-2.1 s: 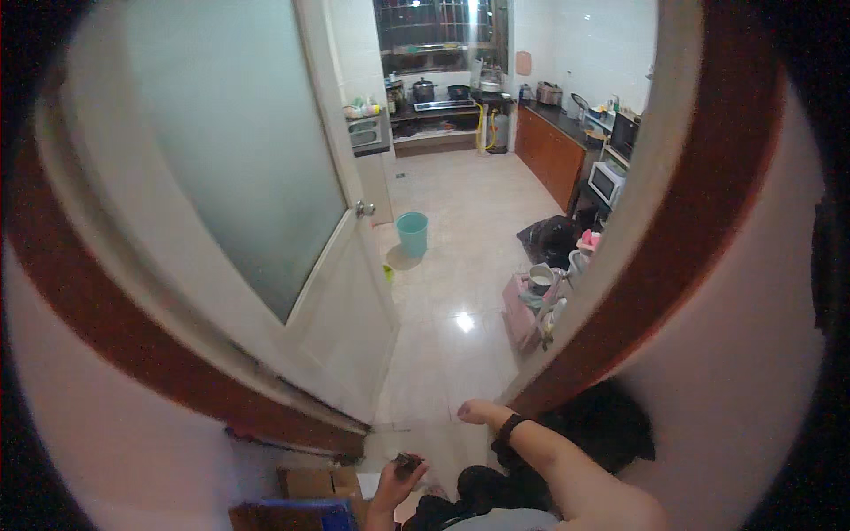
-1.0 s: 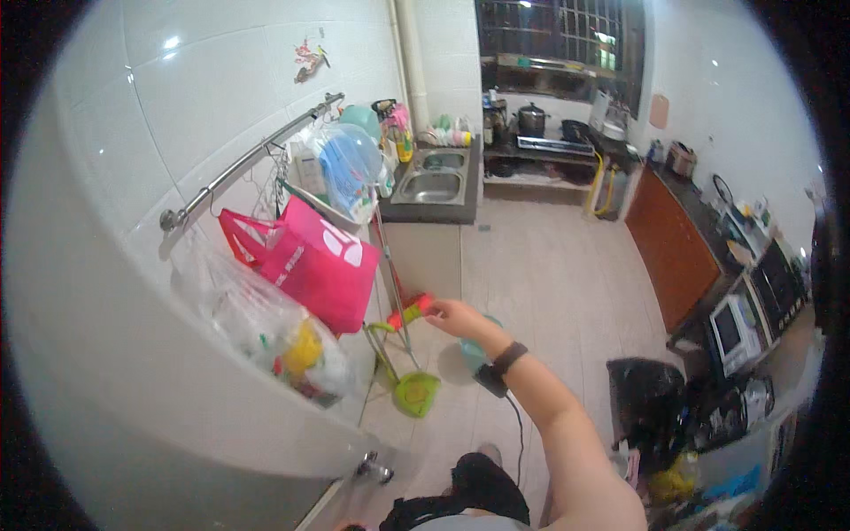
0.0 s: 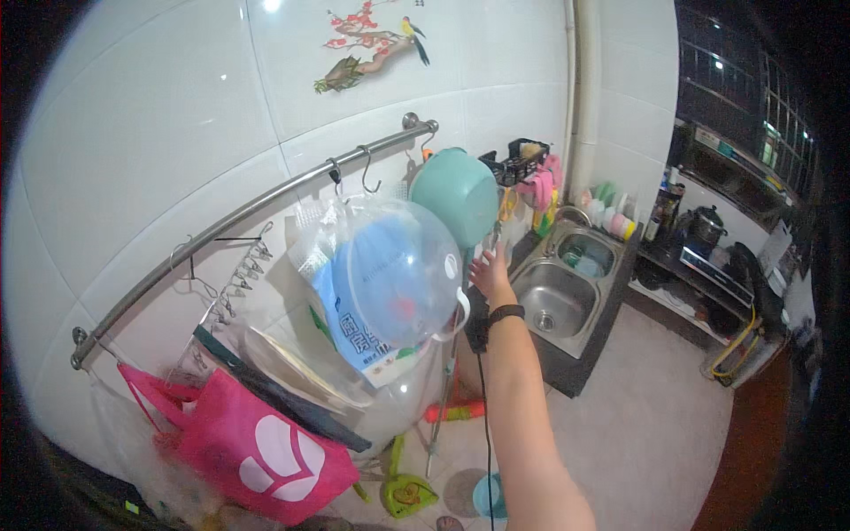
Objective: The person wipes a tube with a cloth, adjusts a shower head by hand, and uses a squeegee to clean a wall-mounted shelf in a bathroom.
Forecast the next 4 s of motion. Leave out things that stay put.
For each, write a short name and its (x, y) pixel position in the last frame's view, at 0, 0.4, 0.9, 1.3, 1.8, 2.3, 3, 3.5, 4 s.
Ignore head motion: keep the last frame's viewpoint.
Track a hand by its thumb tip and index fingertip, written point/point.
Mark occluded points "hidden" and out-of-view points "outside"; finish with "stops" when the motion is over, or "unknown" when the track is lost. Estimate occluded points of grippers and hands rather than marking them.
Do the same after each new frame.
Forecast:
orange-handled squeegee: (428, 155) (428, 155) (428, 155) (428, 155) (428, 155) (428, 155) (451, 190) (502, 183) hidden
teal basin with white colander insert: (456, 196) (458, 200) (489, 188) (578, 254) (584, 348) (561, 354) stops
left hand: (301, 506)/(306, 508) (299, 502)/(303, 502) (305, 503)/(306, 503) (305, 503)/(305, 501) (314, 504)/(312, 501) (303, 511)/(299, 507) outside outside outside
right hand: (499, 242)/(483, 252) (490, 234)/(468, 233) (514, 221)/(507, 217) (617, 271)/(609, 270) (572, 382)/(576, 372) (540, 306)/(552, 290) (442, 152)/(436, 165) (506, 182)/(503, 170) (538, 446)/(538, 435)

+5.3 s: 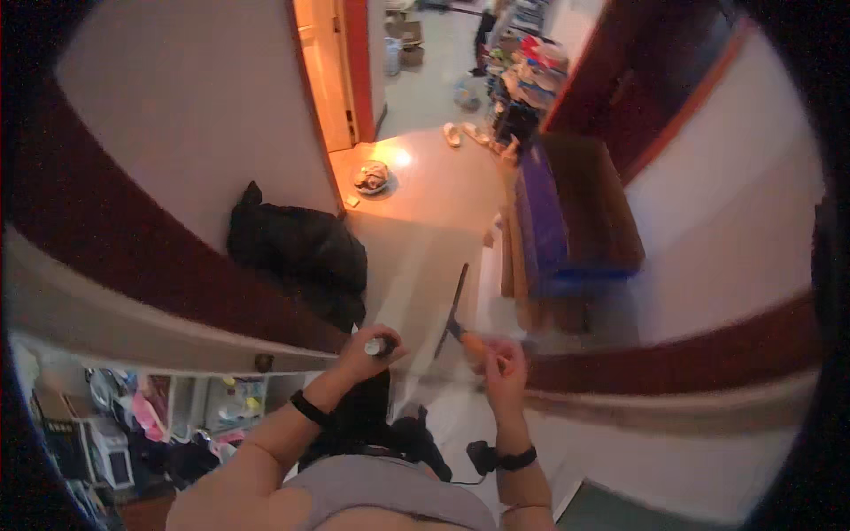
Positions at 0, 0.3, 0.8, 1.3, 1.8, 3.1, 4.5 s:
orange-handled squeegee: (462, 335) (463, 208) (477, 122) (440, 68) (391, 69) (353, 82) (319, 70)
small dark spray bottle: (380, 346) (373, 235) (356, 139) (356, 114) (356, 93) (431, 108) (381, 96)
left hand: (403, 353)/(396, 346) (394, 235)/(389, 234) (375, 138)/(369, 141) (368, 110)/(361, 114) (363, 87)/(358, 91) (425, 101)/(426, 108) (382, 88)/(382, 95)
right hand: (486, 353)/(493, 354) (491, 204)/(488, 205) (489, 121)/(485, 123) (445, 67)/(442, 69) (401, 59)/(398, 66) (363, 72)/(365, 77) (336, 62)/(335, 69)

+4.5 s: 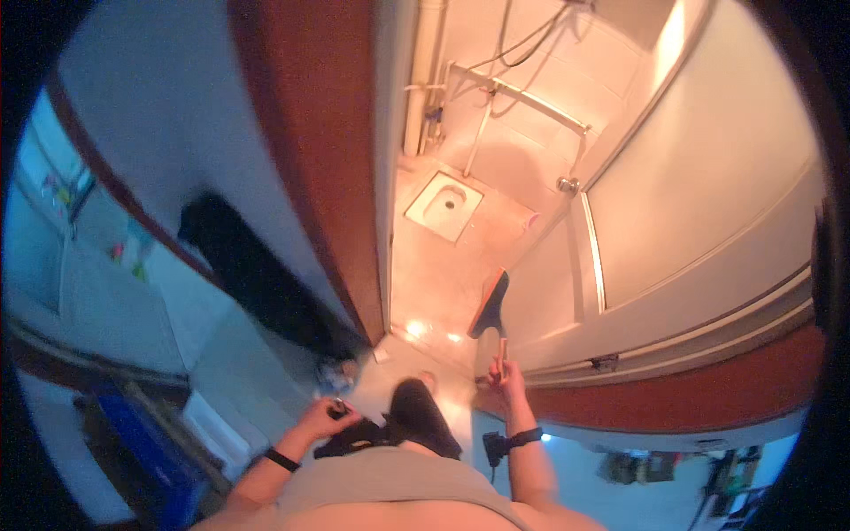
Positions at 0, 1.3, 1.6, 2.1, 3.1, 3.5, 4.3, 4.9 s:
orange-handled squeegee: (499, 329) (535, 141) (556, 171) (619, 188) (646, 241) (641, 230) (644, 234) (629, 215)
small dark spray bottle: (337, 409) (470, 146) (478, 137) (499, 132) (464, 125) (451, 128) (438, 127) (461, 132)
left hand: (356, 418)/(351, 415) (481, 156)/(478, 155) (487, 146)/(484, 144) (504, 142)/(503, 140) (466, 134)/(464, 132) (451, 133)/(449, 131) (438, 131)/(434, 128) (462, 139)/(459, 137)
right hand: (504, 360)/(493, 357) (530, 144)/(522, 151) (547, 167)/(542, 167) (600, 181)/(608, 191) (640, 238)/(641, 248) (632, 231)/(635, 236) (637, 229)/(641, 238) (614, 213)/(626, 222)

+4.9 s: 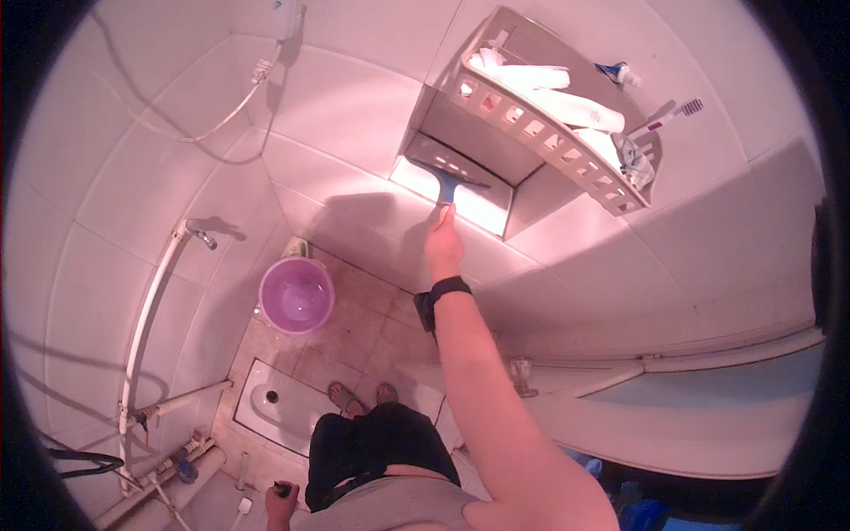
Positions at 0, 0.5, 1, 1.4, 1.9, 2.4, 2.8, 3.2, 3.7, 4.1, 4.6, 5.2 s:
orange-handled squeegee: (446, 192) (450, 224) (489, 187) (474, 231) (473, 148) (424, 165) (495, 167) (496, 166) (470, 181) (475, 183) (465, 259) (514, 186)
small dark spray bottle: (282, 490) (278, 474) (281, 496) (269, 459) (263, 469) (264, 465) (252, 448) (274, 474) (270, 457) (261, 430) (228, 367) (225, 370)
left hand: (297, 488)/(292, 491) (292, 471)/(288, 478) (291, 493)/(286, 495) (283, 460)/(277, 467) (275, 470)/(267, 473) (275, 463)/(268, 470) (267, 445)/(261, 448) (285, 468)/(279, 472) (287, 457)/(281, 459) (279, 428)/(273, 428) (246, 371)/(240, 370) (241, 375)/(235, 369)
right hand: (439, 226)/(459, 205) (440, 264)/(462, 242) (481, 206)/(492, 196) (471, 252)/(483, 233) (467, 174)/(460, 176) (427, 198)/(408, 205) (484, 205)/(498, 194) (483, 179)/(500, 169) (453, 196)/(469, 191) (469, 202)/(482, 197) (466, 280)/(477, 271) (512, 211)/(514, 204)

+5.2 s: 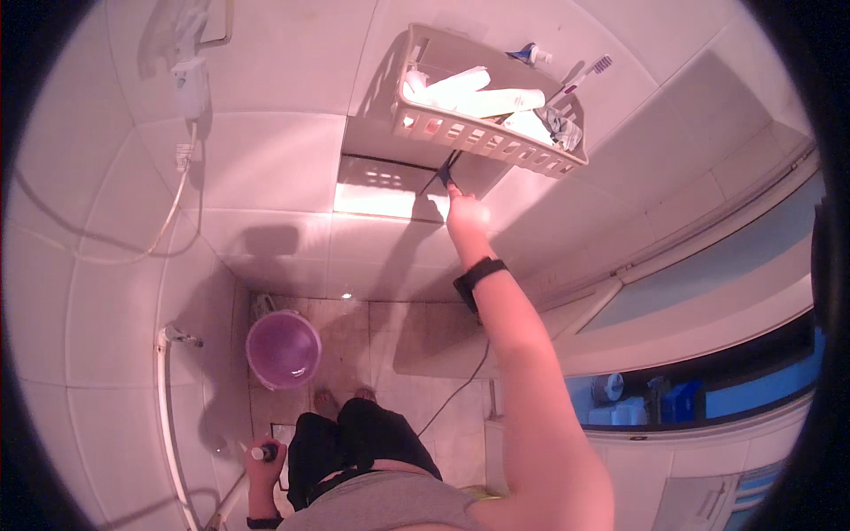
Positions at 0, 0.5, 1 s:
orange-handled squeegee: (446, 177) (469, 201) (445, 258)
small dark spray bottle: (264, 453) (261, 444) (258, 422)
left hand: (280, 450)/(272, 448) (280, 441)/(272, 438) (279, 422)/(272, 419)
right hand: (454, 199)/(452, 192) (476, 232)/(473, 215) (455, 302)/(458, 281)

